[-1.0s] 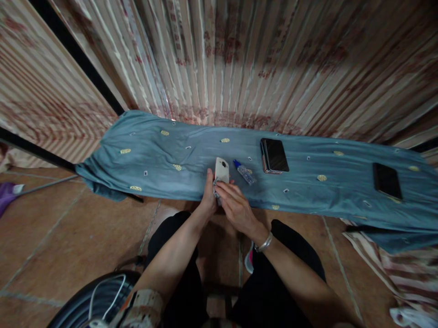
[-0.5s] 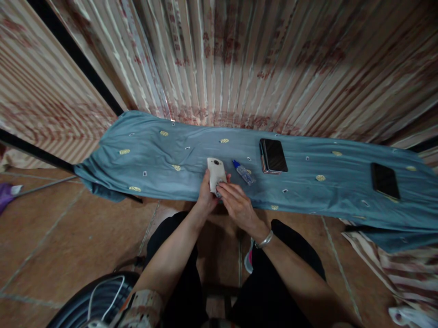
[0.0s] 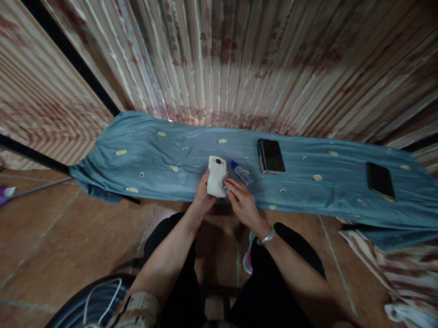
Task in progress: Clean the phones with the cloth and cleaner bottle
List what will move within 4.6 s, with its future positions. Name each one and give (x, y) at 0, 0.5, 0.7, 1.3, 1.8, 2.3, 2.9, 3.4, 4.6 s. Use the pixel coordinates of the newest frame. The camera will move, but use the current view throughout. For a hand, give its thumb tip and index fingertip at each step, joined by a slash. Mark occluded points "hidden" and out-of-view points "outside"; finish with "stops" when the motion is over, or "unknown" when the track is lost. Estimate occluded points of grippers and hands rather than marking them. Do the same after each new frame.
white smartphone: (217, 177) (224, 182) (225, 184) (227, 188) (221, 178) (220, 176) (223, 175) (222, 174) (232, 187)
small gray cleaning cloth: (225, 184) (235, 173) (237, 173) (232, 175) (215, 191) (223, 194) (233, 191) (236, 188) (241, 172)
left hand: (210, 170)/(222, 168) (218, 175)/(227, 173) (220, 176)/(229, 174) (224, 178)/(232, 177) (213, 171)/(227, 176) (219, 171)/(220, 164) (213, 169)/(213, 166) (219, 171)/(221, 167) (229, 183)/(230, 178)
right hand: (228, 192)/(221, 181) (236, 182)/(229, 172) (238, 180)/(231, 170) (235, 183)/(228, 172) (219, 201)/(211, 186) (220, 201)/(219, 180) (228, 190)/(226, 185) (234, 187)/(231, 177) (248, 179)/(241, 165)

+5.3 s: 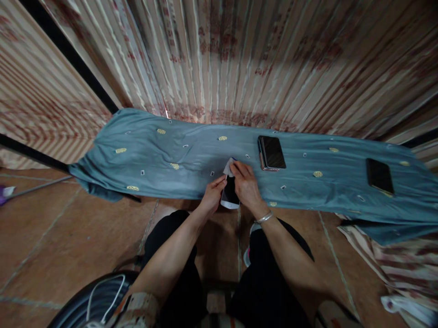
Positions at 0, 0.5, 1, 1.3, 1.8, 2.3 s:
white smartphone: (230, 188) (226, 173) (221, 171) (219, 170) (228, 177) (231, 176)
small gray cleaning cloth: (229, 168) (218, 185) (222, 194) (229, 189) (243, 182) (246, 181)
left hand: (230, 180)/(229, 177) (209, 163)/(227, 169) (216, 166)/(219, 166) (215, 168)/(216, 165) (223, 174)/(224, 168) (226, 173)/(227, 167)
right hand: (237, 176)/(228, 164) (226, 192)/(211, 184) (229, 200)/(214, 198) (239, 194)/(225, 190) (244, 181)/(240, 173) (244, 181)/(244, 176)

